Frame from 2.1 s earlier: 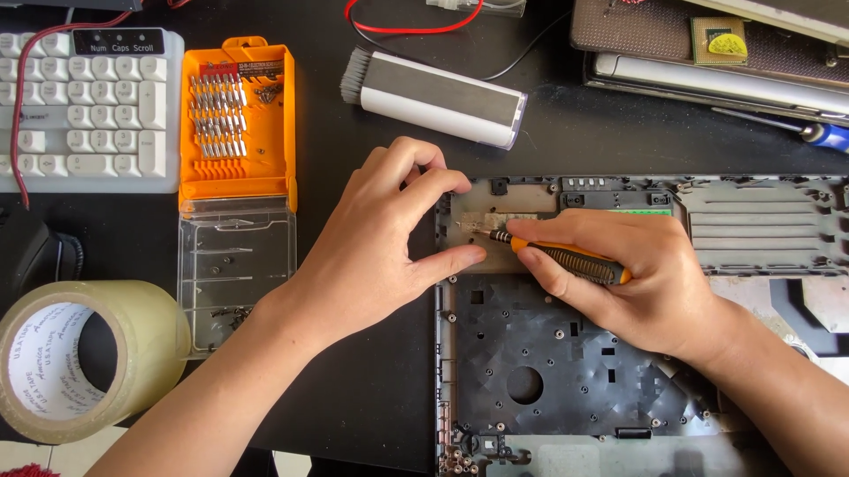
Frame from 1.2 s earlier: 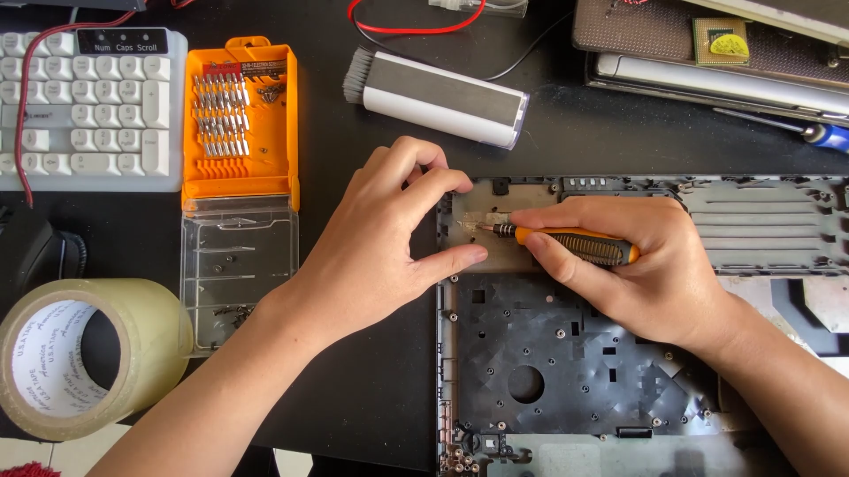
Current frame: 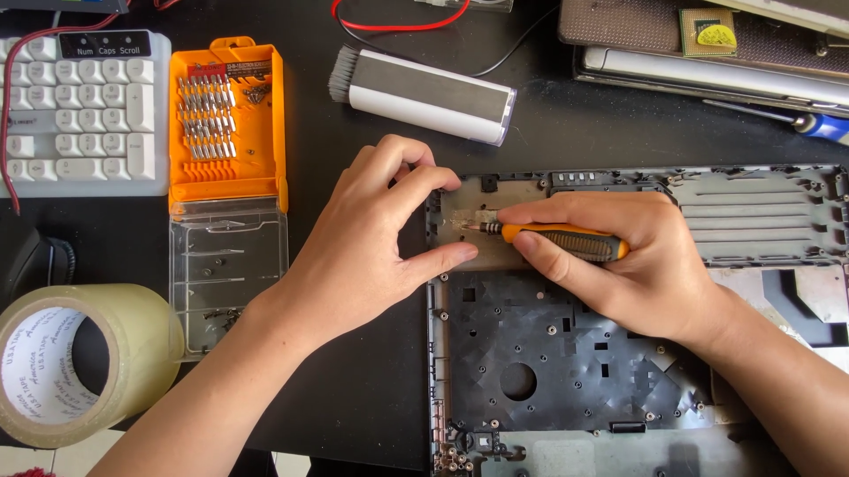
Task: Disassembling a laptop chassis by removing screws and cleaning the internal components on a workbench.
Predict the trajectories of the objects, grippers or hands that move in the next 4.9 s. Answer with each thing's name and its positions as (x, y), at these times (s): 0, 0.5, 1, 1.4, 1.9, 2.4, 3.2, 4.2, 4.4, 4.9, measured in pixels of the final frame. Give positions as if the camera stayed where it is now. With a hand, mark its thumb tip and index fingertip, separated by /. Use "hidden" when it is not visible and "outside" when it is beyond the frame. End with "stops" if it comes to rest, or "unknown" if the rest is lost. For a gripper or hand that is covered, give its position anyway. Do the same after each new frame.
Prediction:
orange and black screwdriver: (548, 238) (553, 247) (542, 249) (535, 248) (529, 250) (544, 245) stops
right hand: (524, 248)/(505, 223) (525, 249)/(510, 225) (519, 256)/(503, 226) (517, 258)/(498, 225) (514, 266)/(498, 224) (520, 250)/(503, 223) (521, 239)/(501, 222) (525, 237)/(505, 223) (519, 247)/(500, 223) (519, 241)/(500, 225)

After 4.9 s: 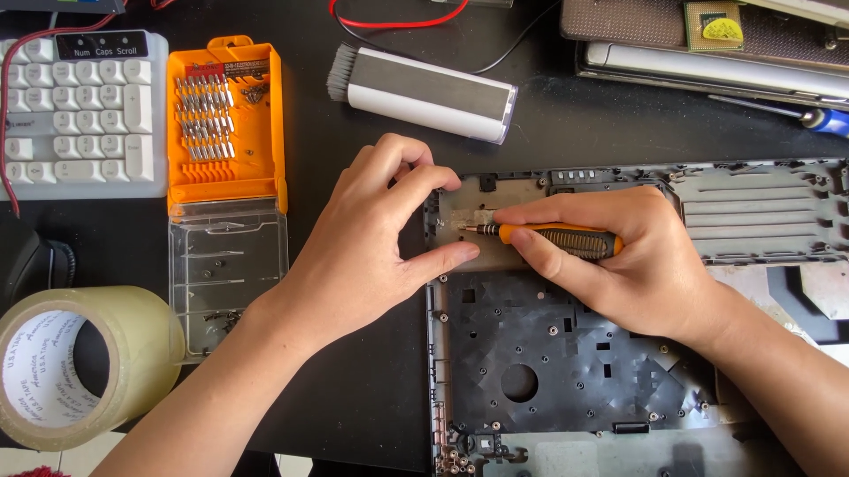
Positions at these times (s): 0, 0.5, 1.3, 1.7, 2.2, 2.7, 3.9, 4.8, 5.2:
orange and black screwdriver: (544, 237) (546, 243) (523, 236) (537, 241) (542, 242) (541, 244) (537, 241) stops
right hand: (519, 240)/(500, 223) (523, 243)/(506, 226) (507, 252)/(488, 216) (516, 247)/(497, 220) (524, 243)/(506, 220) (517, 244)/(500, 223) (514, 239)/(497, 228) (514, 235)/(495, 225) (507, 238)/(489, 227)

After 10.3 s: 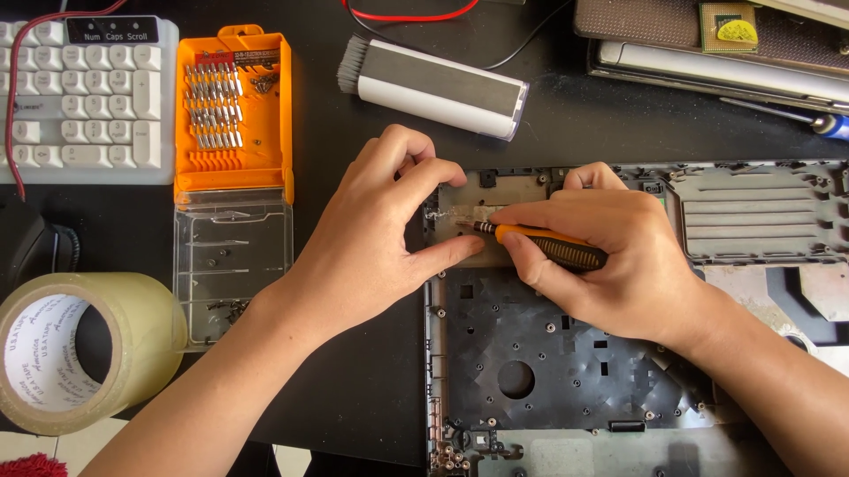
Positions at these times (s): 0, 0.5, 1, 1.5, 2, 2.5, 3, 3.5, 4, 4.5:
orange and black screwdriver: (535, 242) (531, 241) (532, 237) (535, 240) (536, 238) (443, 337) (419, 345) (426, 344) (422, 360) (422, 355)
left hand: (480, 249)/(462, 186) (480, 249)/(461, 187) (481, 250)/(461, 185) (481, 250)/(462, 186) (480, 249)/(463, 185) (471, 236)/(462, 195) (465, 231)/(455, 196) stops
right hand: (509, 237)/(495, 231) (508, 235)/(491, 230) (508, 236)/(488, 219) (509, 236)/(493, 223) (511, 235)/(494, 219) (420, 356)/(391, 306) (402, 362)/(370, 312) (407, 369)/(377, 316) (407, 378)/(374, 328) (407, 373)/(377, 323)

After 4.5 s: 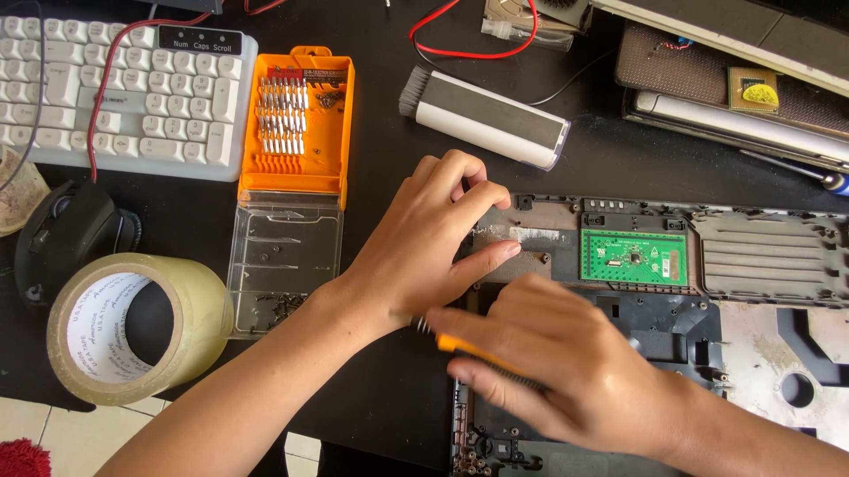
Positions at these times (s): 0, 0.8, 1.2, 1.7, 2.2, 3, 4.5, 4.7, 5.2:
orange and black screwdriver: (478, 352) (481, 348) (594, 254) (574, 233) (573, 230) (560, 225) (658, 158) stops
white and grey cleaning brush: (486, 118) (486, 118) (486, 118) (486, 118) (486, 118) (486, 118) (497, 121) (535, 108) (551, 175)
left hand: (516, 245)/(503, 213) (516, 245)/(503, 213) (513, 269)/(508, 190) (510, 271)/(507, 194) (511, 272)/(504, 198) (511, 269)/(507, 186) (434, 149)/(489, 112) (513, 163)/(524, 103) (560, 251)/(544, 183)
right hand: (462, 368)/(439, 320) (464, 369)/(441, 317) (568, 270)/(559, 234) (554, 239)/(541, 219) (551, 230)/(541, 217) (538, 229)/(522, 215) (655, 186)/(648, 150) (613, 217)/(603, 186) (610, 217)/(595, 190)

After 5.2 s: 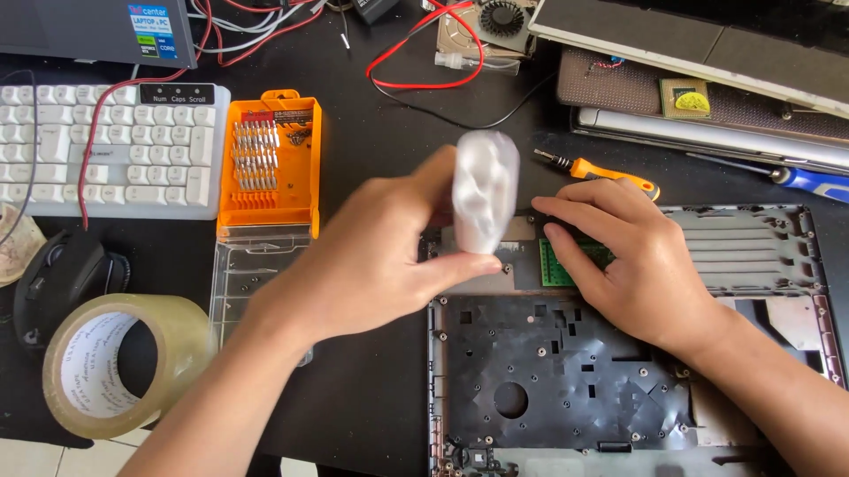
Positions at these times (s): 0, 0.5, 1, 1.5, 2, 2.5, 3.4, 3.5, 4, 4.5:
white and grey cleaning brush: (483, 196) (437, 198) (444, 213) (423, 213) (412, 225) (404, 191) (397, 177) (415, 196) (458, 263) (466, 238)
left hand: (492, 265)/(472, 205) (433, 273)/(433, 215) (440, 277)/(442, 224) (423, 257)/(413, 233) (423, 260)/(440, 227) (414, 234)/(397, 224) (434, 234)/(434, 227) (446, 245)/(446, 226) (482, 307)/(491, 257) (490, 286)/(497, 241)
right hand: (554, 228)/(538, 204) (553, 226)/(537, 202) (553, 226)/(536, 203) (553, 226)/(536, 203) (551, 225)/(535, 203) (550, 226)/(535, 205) (562, 224)/(546, 203) (562, 224)/(546, 202) (588, 219)/(572, 199) (602, 218)/(585, 196)

